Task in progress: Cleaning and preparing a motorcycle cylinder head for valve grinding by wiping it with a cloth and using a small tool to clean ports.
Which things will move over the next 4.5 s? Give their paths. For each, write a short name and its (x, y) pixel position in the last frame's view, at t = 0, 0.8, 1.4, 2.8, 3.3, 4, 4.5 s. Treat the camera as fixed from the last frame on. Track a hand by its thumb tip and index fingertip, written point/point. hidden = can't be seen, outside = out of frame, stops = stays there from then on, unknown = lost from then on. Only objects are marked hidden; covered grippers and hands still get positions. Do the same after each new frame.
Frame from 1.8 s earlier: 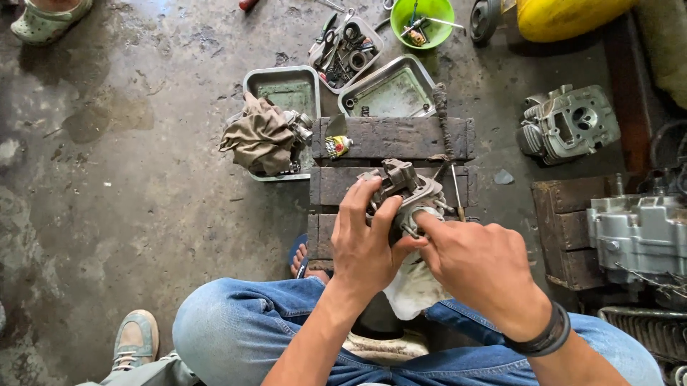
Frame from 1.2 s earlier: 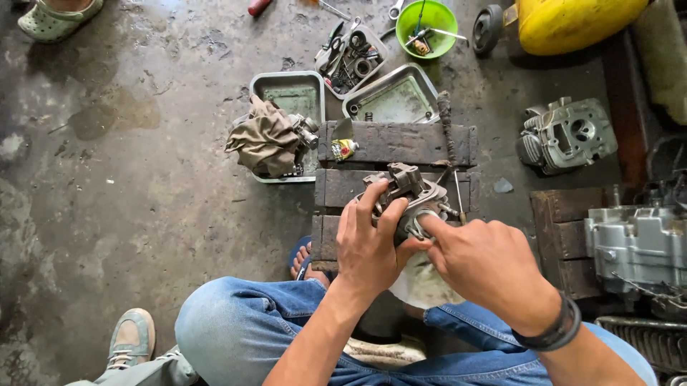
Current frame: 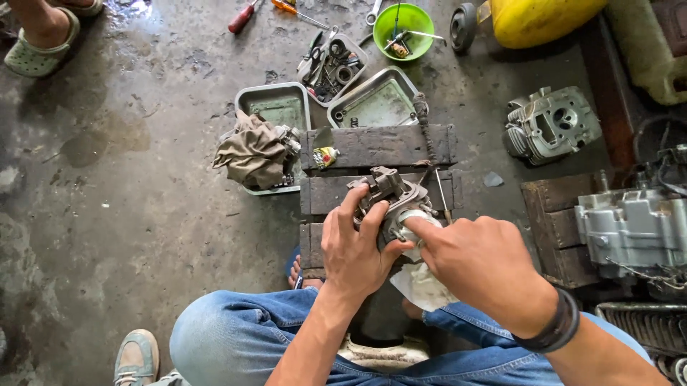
metal cylinder head with rocker mounts: (391, 205) (390, 205) (387, 203) (390, 205) (391, 206) (393, 211) (387, 225)
stained white cloth: (423, 283) (420, 285) (404, 298) (502, 309) (466, 307) (536, 196) (539, 214)
left hand: (407, 247)/(384, 203) (414, 246)/(383, 203) (414, 247)/(384, 202) (408, 257)/(382, 202) (415, 244)/(383, 200) (408, 242)/(381, 213) (392, 273)/(372, 251)
right hand: (425, 245)/(430, 234) (430, 245)/(420, 230) (410, 257)/(412, 243) (521, 263)/(481, 215) (510, 272)/(457, 207) (583, 217)/(565, 207) (581, 221)/(578, 195)

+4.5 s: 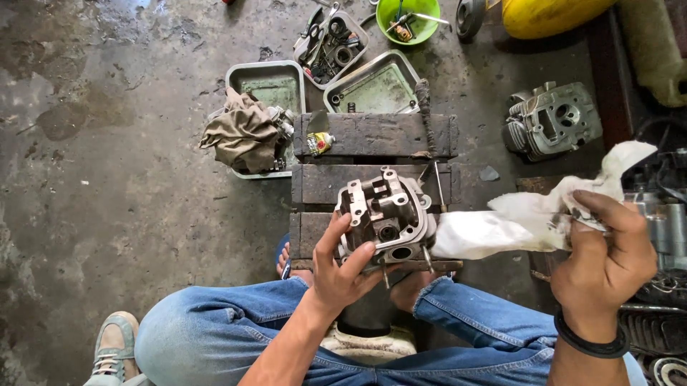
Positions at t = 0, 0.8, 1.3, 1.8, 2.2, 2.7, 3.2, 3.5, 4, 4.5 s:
metal cylinder head with rocker mounts: (384, 219) (371, 215) (376, 216) (359, 202) (364, 203) stops
stained white cloth: (542, 214) (459, 248) (399, 246) (390, 283) (389, 284) (396, 287) stops
left hand: (387, 268)/(368, 246) (389, 249)/(339, 206) (396, 245)/(353, 212) (371, 228)/(373, 223) (384, 233)/(377, 222) (384, 228)/(385, 224) (386, 231)/(387, 226) stops
right hand: (585, 224)/(585, 198) (495, 225)/(479, 211) (393, 236)/(400, 219) (398, 242)/(397, 246) (399, 235)/(390, 231) (408, 243)/(403, 249) (406, 244)/(397, 241) (403, 240)/(395, 227) (404, 250)/(402, 248) (401, 240)/(401, 237)

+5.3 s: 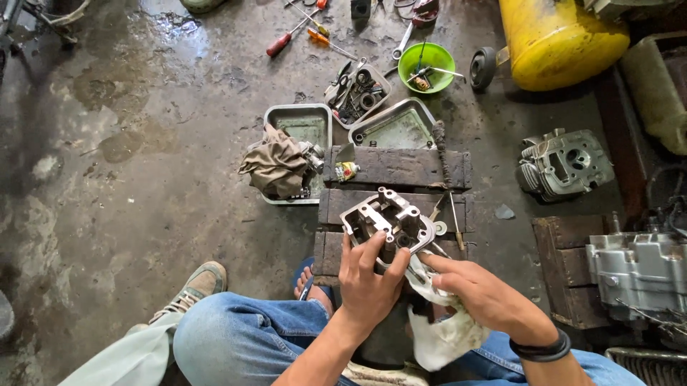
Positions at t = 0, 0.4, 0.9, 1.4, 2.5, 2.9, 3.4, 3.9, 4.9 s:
right hand: (435, 276)/(407, 260) (417, 277)/(405, 266) (420, 280)/(406, 254) (422, 276)/(417, 251) (418, 270)/(414, 251) (414, 274)/(403, 250) (416, 272)/(399, 246) (411, 280)/(412, 247) (407, 276)/(405, 274)

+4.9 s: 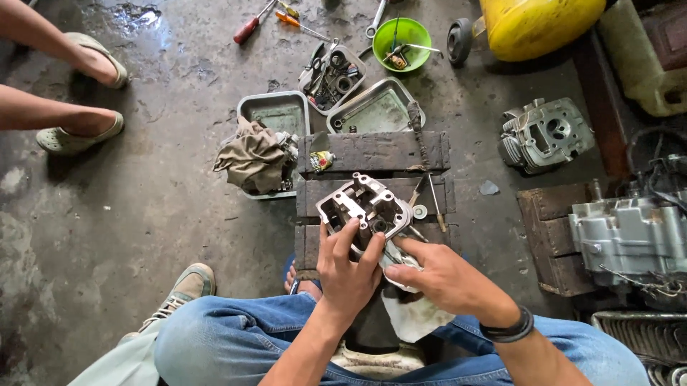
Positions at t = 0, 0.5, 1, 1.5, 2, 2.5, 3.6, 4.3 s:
metal cylinder head with rocker mounts: (365, 214) (364, 216) (365, 215) (366, 216) (365, 214) (365, 211) (362, 203) (394, 158)
stained white cloth: (414, 307) (420, 309) (422, 309) (424, 310) (423, 318) (397, 265) (418, 292) (438, 268)
left hand: (383, 247)/(382, 236) (384, 247)/(381, 237) (381, 246)/(382, 237) (374, 245)/(381, 238) (384, 245)/(380, 238) (385, 247)/(380, 235) (385, 240)/(374, 220) (386, 197)/(387, 152)
right hand: (384, 267)/(385, 263) (382, 275)/(385, 249) (385, 275)/(392, 257) (383, 293)/(399, 258) (380, 303)/(404, 249) (391, 290)/(410, 255) (413, 263)/(411, 242) (412, 212)/(417, 191)

